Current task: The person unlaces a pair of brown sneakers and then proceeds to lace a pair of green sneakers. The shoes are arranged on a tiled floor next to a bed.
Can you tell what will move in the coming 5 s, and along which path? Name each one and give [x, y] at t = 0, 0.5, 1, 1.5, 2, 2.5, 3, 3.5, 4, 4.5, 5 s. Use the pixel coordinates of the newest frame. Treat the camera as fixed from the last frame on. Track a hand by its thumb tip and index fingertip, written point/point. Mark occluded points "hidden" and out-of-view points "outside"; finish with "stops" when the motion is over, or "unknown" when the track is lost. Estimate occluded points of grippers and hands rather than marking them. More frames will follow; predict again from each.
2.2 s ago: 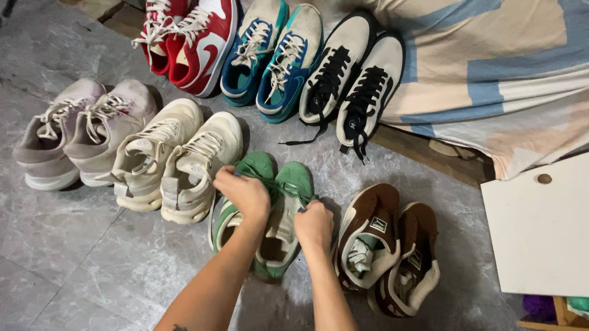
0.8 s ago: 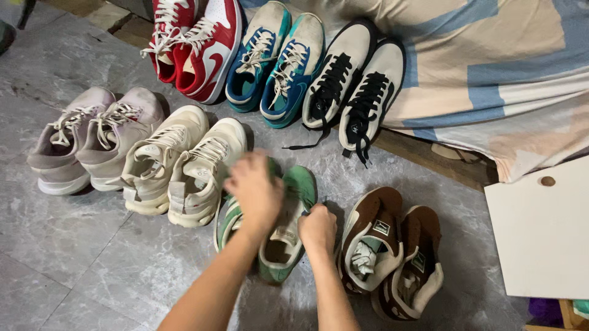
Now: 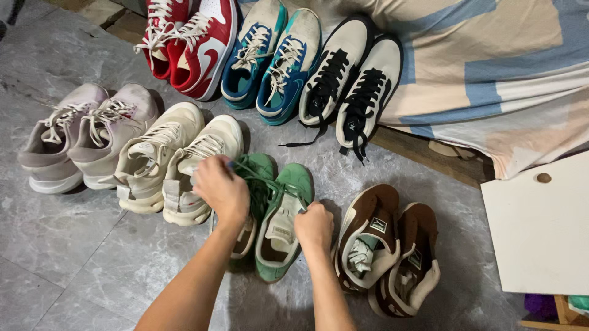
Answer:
green shoelace: [267, 182] [265, 181] [266, 181] [279, 190] [292, 191] [277, 189] [298, 192] [288, 188] [281, 187] [301, 192] [287, 189]
left hand: [227, 171]/[226, 160] [273, 192]/[259, 176] [269, 198]/[252, 192] [270, 198]/[250, 193] stops
right hand: [306, 213]/[307, 209] [300, 211]/[304, 204] [297, 214]/[293, 196] [284, 200]/[294, 187] [315, 204]/[322, 187] [283, 197]/[287, 196] [340, 200]/[349, 195] [301, 197]/[308, 190] [287, 198]/[292, 194] [330, 197]/[340, 197] [291, 194]/[293, 185]

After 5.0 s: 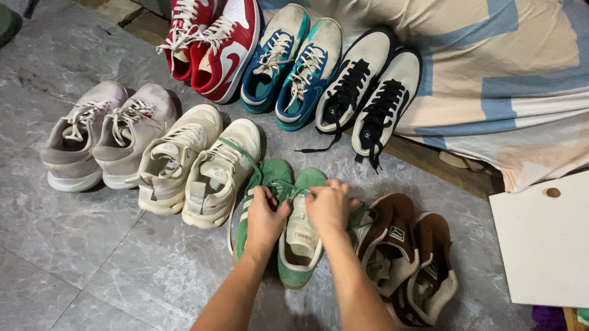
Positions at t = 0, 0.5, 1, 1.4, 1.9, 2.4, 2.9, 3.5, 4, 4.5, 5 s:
green shoelace: [306, 192] [301, 198] [297, 192] [309, 198] [300, 192] [298, 193] [300, 202] [299, 204] [296, 199] [305, 212] [299, 209]
right hand: [309, 197]/[311, 188] [295, 204]/[300, 198] [294, 203]/[293, 199] [318, 218]/[315, 214] [309, 214]/[303, 212] [298, 200]/[302, 198] [314, 235]/[317, 233] [313, 248]/[308, 249] [305, 203]/[303, 203] [307, 201]/[313, 208] [303, 231]/[302, 228]

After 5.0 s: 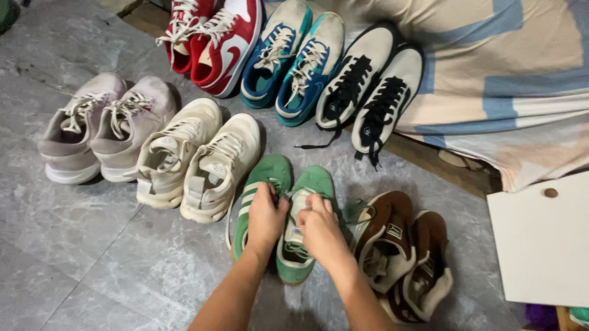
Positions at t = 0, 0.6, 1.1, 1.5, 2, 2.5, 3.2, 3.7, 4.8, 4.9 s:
green sneaker with white stripes: [297, 224] [305, 229] [311, 227] [304, 229] [306, 229] [307, 229] [310, 233] [305, 230] [310, 233] [309, 232]
green shoelace: [298, 207] [315, 214] [324, 204] [315, 209] [317, 203] [317, 203] [323, 199] [310, 224] [323, 199] [322, 201]
left hand: [284, 198]/[272, 195] [297, 218]/[312, 208] [317, 204]/[317, 198] [310, 212]/[306, 203] [303, 199]/[306, 196] [305, 209]/[311, 205] [319, 215]/[309, 206] [294, 237]/[298, 230] [317, 208]/[308, 204] [311, 206]/[307, 203]
right hand: [301, 229]/[300, 226] [329, 217]/[333, 203] [331, 213]/[331, 207] [328, 212]/[330, 209] stops

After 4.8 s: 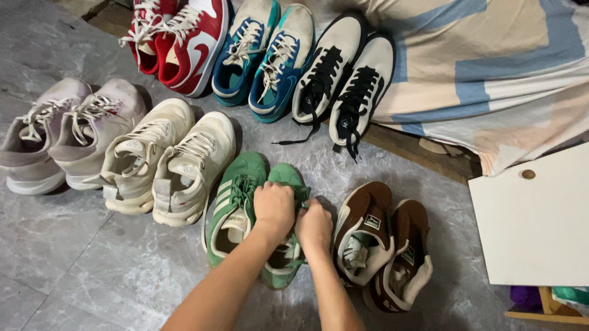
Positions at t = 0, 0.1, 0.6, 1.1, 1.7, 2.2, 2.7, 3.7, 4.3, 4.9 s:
green shoelace: [298, 195] [297, 197] [280, 242] [290, 202] [282, 212] [284, 201] [291, 207] [318, 179] [322, 165] [306, 178]
left hand: [292, 205]/[283, 200] [287, 202]/[283, 200] [261, 255]/[266, 257] [284, 200]/[283, 197] [280, 182]/[276, 177] [279, 183]/[274, 180] [290, 214]/[270, 181] [288, 212]/[287, 196] stops
right hand: [303, 210]/[307, 204] [304, 211]/[308, 205] [302, 210]/[306, 205] [298, 211]/[306, 203] [284, 230]/[294, 211] [293, 232]/[301, 220] [297, 195]/[292, 186] [353, 159]/[352, 153] [348, 127]/[345, 119] [319, 156]/[319, 154]

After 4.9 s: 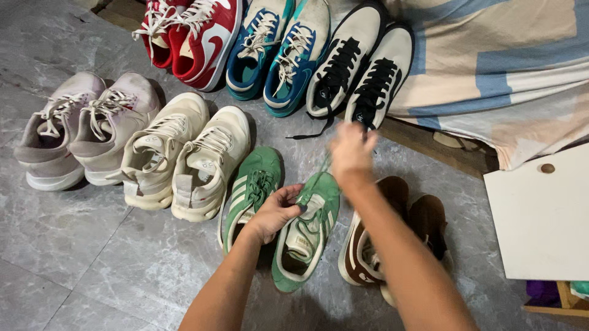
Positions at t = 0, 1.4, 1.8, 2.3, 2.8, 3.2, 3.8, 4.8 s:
green sneaker with white stripes: [306, 231] [307, 230] [308, 230] [306, 230] [306, 230] [303, 226] [301, 230] [323, 193]
green shoelace: [322, 172] [327, 155] [341, 171] [346, 164] [334, 159] [346, 153] [305, 152] [305, 152]
left hand: [304, 209]/[304, 188] [308, 211]/[305, 188] [308, 210]/[305, 189] [305, 212]/[305, 188] [305, 211]/[305, 188] [303, 213]/[304, 187] [298, 200]/[299, 188] [242, 211]/[234, 205]
right hand: [336, 149]/[335, 147] [353, 162]/[343, 159] [367, 143]/[359, 132] [380, 132]/[376, 129] [332, 190]/[329, 188] [378, 133]/[377, 127] [314, 201]/[326, 188] [273, 205]/[281, 186]

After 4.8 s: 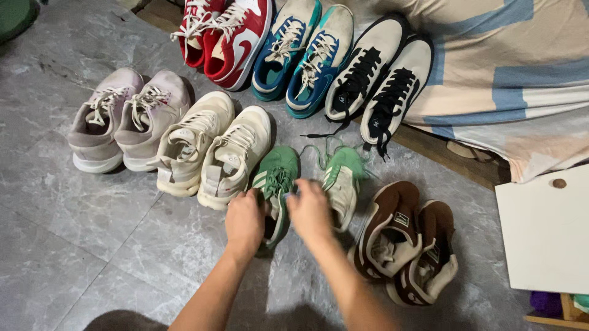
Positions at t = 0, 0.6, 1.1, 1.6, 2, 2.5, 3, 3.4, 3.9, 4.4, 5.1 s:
green sneaker with white stripes: [273, 195] [278, 192] [283, 197] stops
green shoelace: [278, 181] [278, 181] [290, 190] [288, 190] [291, 190] [289, 190] [287, 190] [287, 191] [283, 191] [287, 185] [296, 195]
left hand: [264, 202]/[258, 196] [271, 208]/[268, 189] [276, 206]/[278, 191] [283, 203]/[279, 193] [283, 201]/[280, 197] [280, 200]/[278, 195] [277, 202]/[278, 195] [273, 205]/[274, 195] [279, 202]/[277, 197] [276, 200]/[273, 201] [275, 200]/[272, 193]
right hand: [293, 198]/[300, 182] [294, 214]/[290, 190] [299, 192]/[296, 191] [292, 198]/[293, 193] [301, 191]/[295, 191] [291, 198]/[294, 195] [294, 205]/[290, 197] [303, 197]/[292, 186] [294, 183]/[290, 178] [303, 166]/[302, 143] [338, 188]/[350, 158]

